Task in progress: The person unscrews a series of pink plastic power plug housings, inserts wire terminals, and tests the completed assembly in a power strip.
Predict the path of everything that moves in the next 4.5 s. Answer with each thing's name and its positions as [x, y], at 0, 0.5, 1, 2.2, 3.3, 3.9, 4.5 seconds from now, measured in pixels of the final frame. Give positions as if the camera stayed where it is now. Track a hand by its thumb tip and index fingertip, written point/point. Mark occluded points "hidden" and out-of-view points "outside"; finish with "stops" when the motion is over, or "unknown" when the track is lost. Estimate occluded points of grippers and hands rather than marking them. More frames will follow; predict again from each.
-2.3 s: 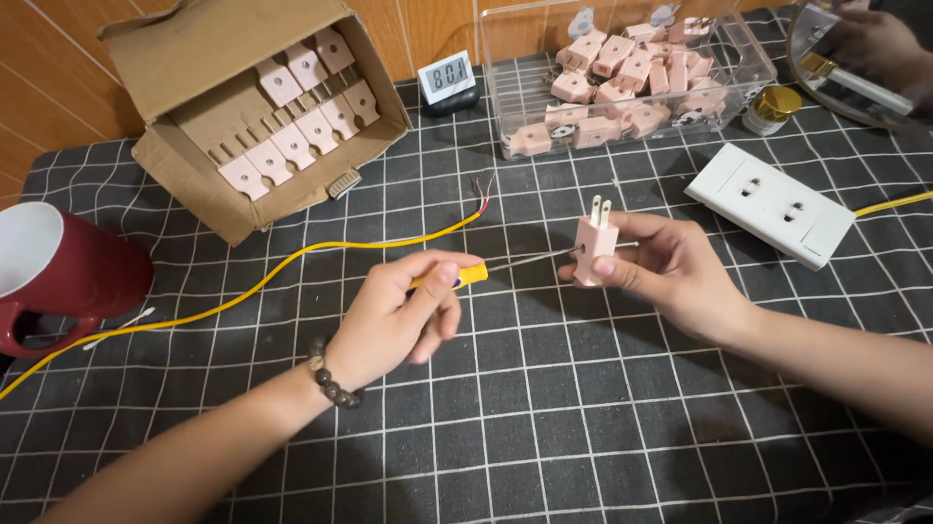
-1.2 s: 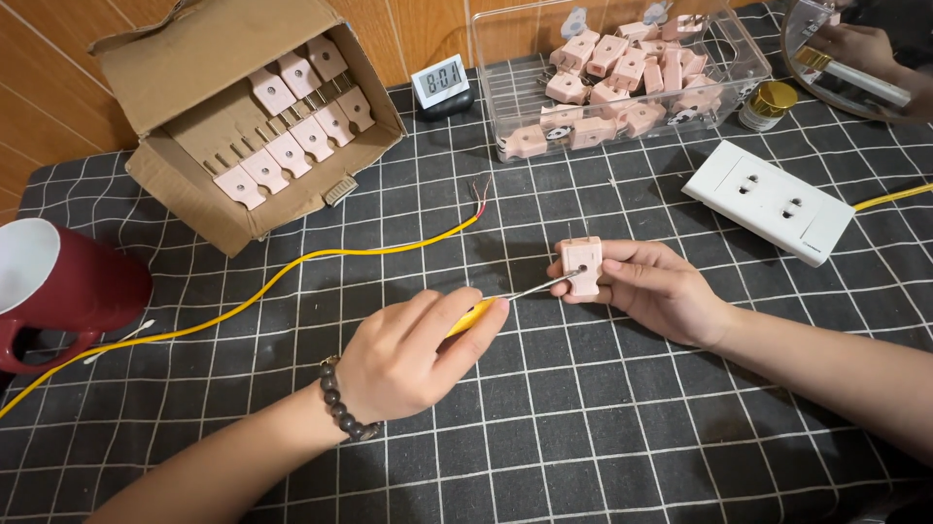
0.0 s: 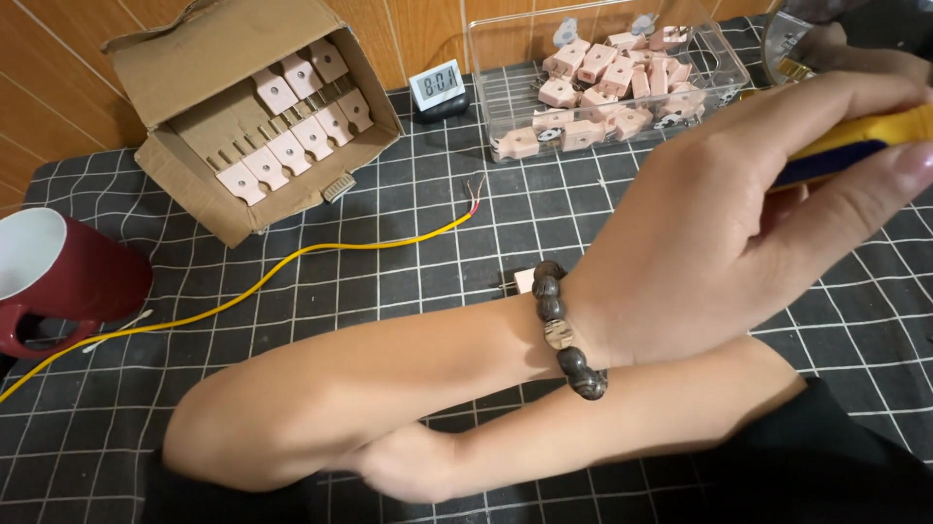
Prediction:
yellow and blue screwdriver: [897, 131] [911, 91] [691, 218] [491, 298] [486, 285] [476, 270] [475, 265]
pink plug housing: [525, 281] hidden hidden [570, 266] [583, 248] [585, 251] [584, 257]
left hand: [890, 184]/[920, 104] [926, 133]/outside [682, 243]/[697, 206] [486, 318]/[499, 287] [468, 293]/[491, 275] [459, 262]/[475, 254] [463, 264]/[477, 250]
right hand: outside/[311, 512] outside outside [569, 273]/[550, 245] [584, 268]/[564, 227] stops

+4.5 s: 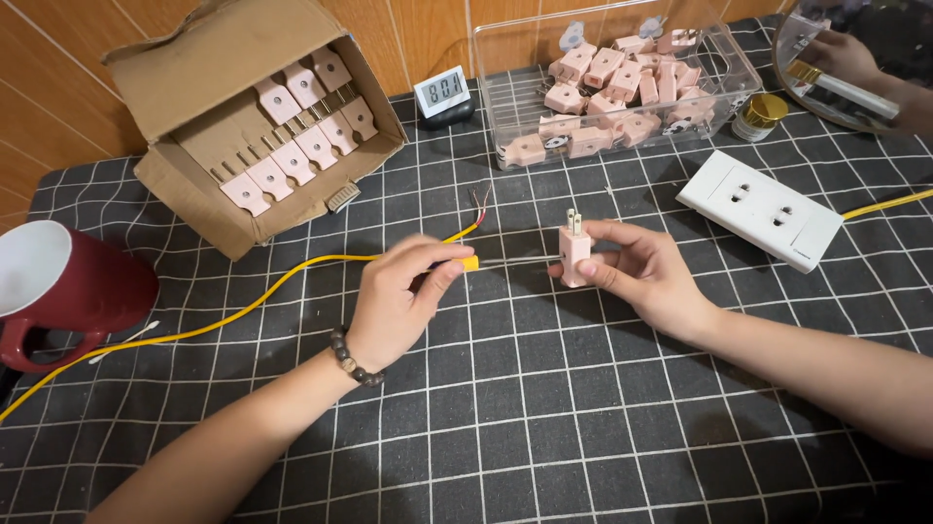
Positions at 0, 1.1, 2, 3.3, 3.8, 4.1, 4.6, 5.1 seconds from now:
pink plug housing: [574, 255] [570, 261] [569, 257] [574, 252] [581, 248] [578, 229] [561, 202] [548, 200]
pink plug housing cover half: hidden hidden hidden [557, 253] [508, 254] stops
left hand: [458, 262]/[471, 249] [459, 268]/[472, 254] [466, 271]/[473, 244] [471, 277]/[484, 265] [465, 271]/[476, 256] [459, 262]/[469, 250] [457, 261]/[465, 247] [453, 260]/[460, 247]
right hand: [577, 264]/[565, 227] [570, 270]/[561, 236] [567, 265]/[558, 235] [566, 271]/[571, 243] [579, 253]/[554, 237] [574, 238]/[573, 212] [597, 221]/[589, 185] [557, 232]/[556, 198]

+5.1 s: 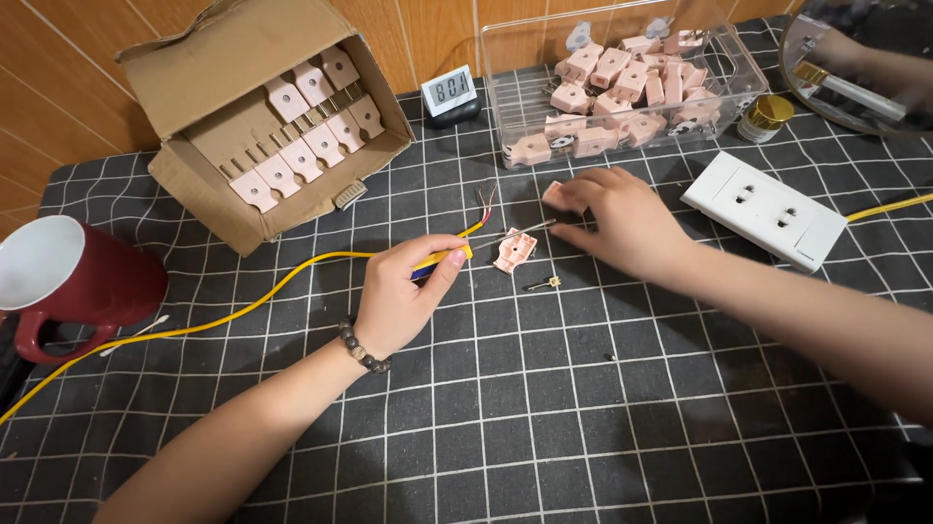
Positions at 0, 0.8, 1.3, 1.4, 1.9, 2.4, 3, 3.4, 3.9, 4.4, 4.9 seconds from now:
yellow and blue screwdriver: [462, 253] [442, 238] [435, 230] [434, 230] [452, 242] [487, 276] stops
pink plug housing: [555, 195] [508, 249] [532, 198] [532, 198] [539, 188] stops
pink plug housing cover half: [513, 250] [505, 262] [522, 208] [521, 208] [528, 202] stops
metal plug prong: [544, 284] [544, 284] [544, 284] [544, 284] [562, 266] [579, 250] [582, 253] [583, 253] [588, 244] stops
left hand: [460, 254]/[467, 241] [432, 232]/[442, 225] [425, 229]/[437, 223] [425, 229]/[437, 223] [446, 240]/[455, 229] [479, 283]/[495, 269] [473, 282]/[495, 281] [472, 282]/[498, 281] [486, 285]/[495, 261] [480, 271]/[496, 255] [475, 263]/[488, 250]
right hand: [564, 227]/[563, 193] [526, 267]/[496, 250] [533, 218]/[519, 187] [538, 222]/[526, 192] [545, 281]/[542, 276] [580, 246]/[569, 240] [583, 249]/[569, 246] [586, 249]/[575, 248] [586, 244]/[579, 241] stops

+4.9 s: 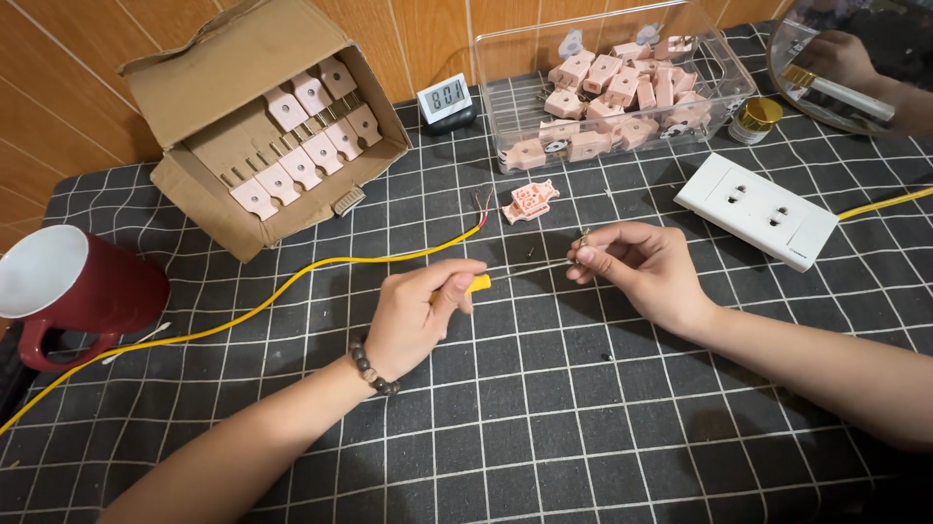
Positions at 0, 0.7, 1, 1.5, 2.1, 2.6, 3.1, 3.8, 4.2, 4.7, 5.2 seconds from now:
yellow and blue screwdriver: [480, 281] [478, 281] [478, 273] [449, 252] [451, 256] [468, 273] stops
metal plug prong: [579, 250] [578, 250] [578, 249] [564, 270] [547, 295] stops
metal plug prong: hidden hidden hidden [582, 233] [579, 239] [576, 243] [580, 253] stops
left hand: [469, 273]/[481, 260] [468, 275]/[478, 274] [475, 279]/[488, 261] [436, 237]/[457, 242] [439, 242]/[459, 245] [470, 279]/[476, 258] [472, 285]/[482, 272] [474, 285]/[486, 262] [474, 284]/[486, 260] [468, 279]/[482, 265] [468, 278]/[480, 268]
right hand: [576, 253]/[571, 249] [575, 252]/[569, 250] [577, 252]/[570, 248] [556, 287]/[553, 285] [587, 250]/[579, 243] [578, 243]/[561, 232] [582, 251]/[574, 248] stops

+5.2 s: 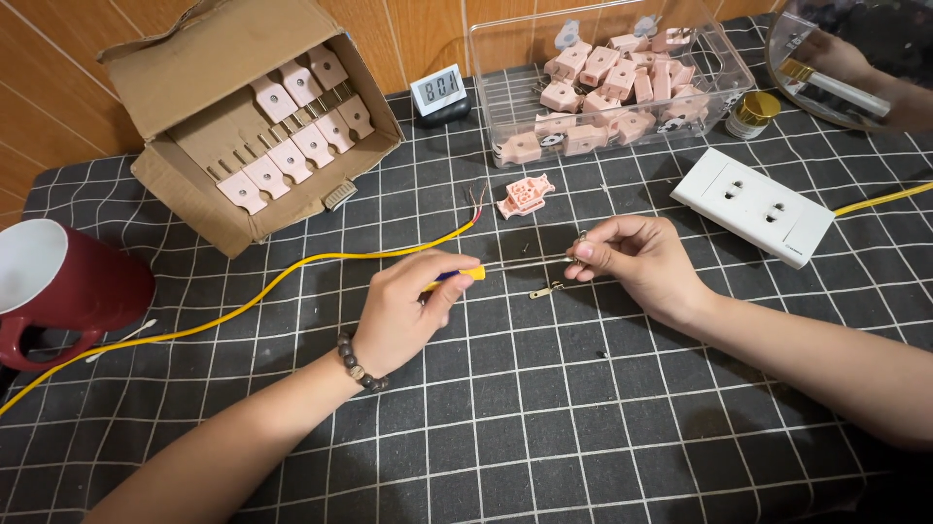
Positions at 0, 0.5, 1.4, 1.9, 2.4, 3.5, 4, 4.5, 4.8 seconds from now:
metal plug prong: [574, 249] [574, 249] [577, 248] [574, 257] [571, 256] [569, 277] [566, 274] [570, 266] [570, 261]
yellow cable with stripped ends: [276, 279] [276, 279] [281, 283] [329, 328] [333, 348] [315, 330] [316, 328] [317, 348] [307, 353]
left hand: [466, 274]/[478, 263] [463, 267]/[475, 264] [427, 249]/[427, 242] [463, 278]/[484, 263] [494, 315]/[515, 299] [491, 316]/[509, 311] [495, 324]/[505, 316] [486, 301]/[489, 287] [447, 262]/[467, 244]
right hand: [574, 249]/[573, 247] [573, 246]/[573, 244] [577, 238]/[575, 235] [576, 251]/[567, 249] [577, 253]/[566, 252] [571, 273]/[563, 267] [569, 273]/[561, 266] [569, 262]/[560, 260] [570, 256]/[560, 254]

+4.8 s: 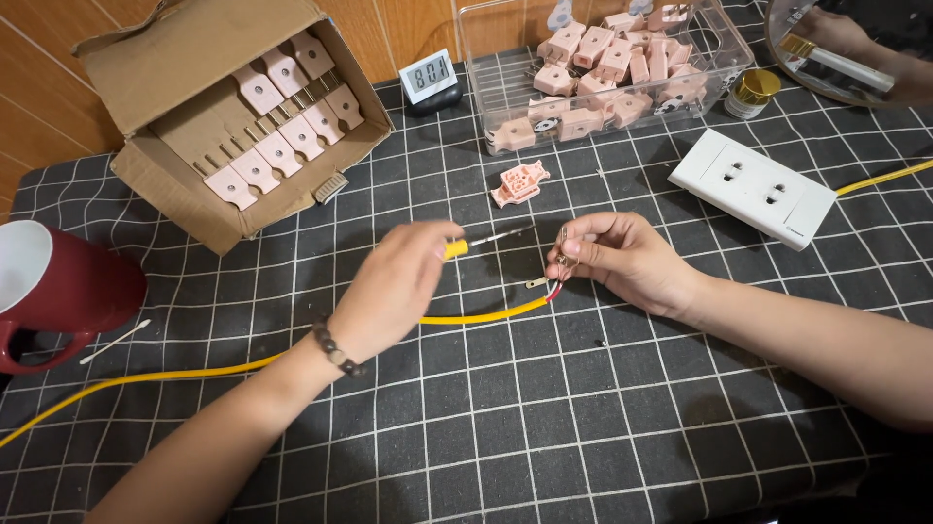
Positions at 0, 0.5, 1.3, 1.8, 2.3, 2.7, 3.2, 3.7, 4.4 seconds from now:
yellow and blue screwdriver: [456, 247] [460, 270] [465, 276] [473, 278] [475, 278] [469, 276] [463, 260] [465, 310] [461, 309]
metal plug prong: [563, 250] [563, 247] [562, 248] [563, 245] [562, 245] [563, 245] [563, 241] [524, 216] [526, 216]
left hand: [437, 255]/[457, 236] [452, 259]/[469, 260] [458, 274]/[469, 273] [469, 292]/[481, 270] [467, 291]/[488, 281] [469, 287]/[476, 262] [456, 272]/[466, 257] [485, 308]/[483, 305] [483, 306]/[483, 303]
right hand: [562, 245]/[553, 243] [563, 240]/[555, 239] [559, 242]/[554, 243] [562, 242]/[556, 240] [562, 240]/[557, 237] [561, 242]/[555, 239] [564, 234]/[556, 234] [566, 231]/[559, 221] [552, 265]/[548, 260]

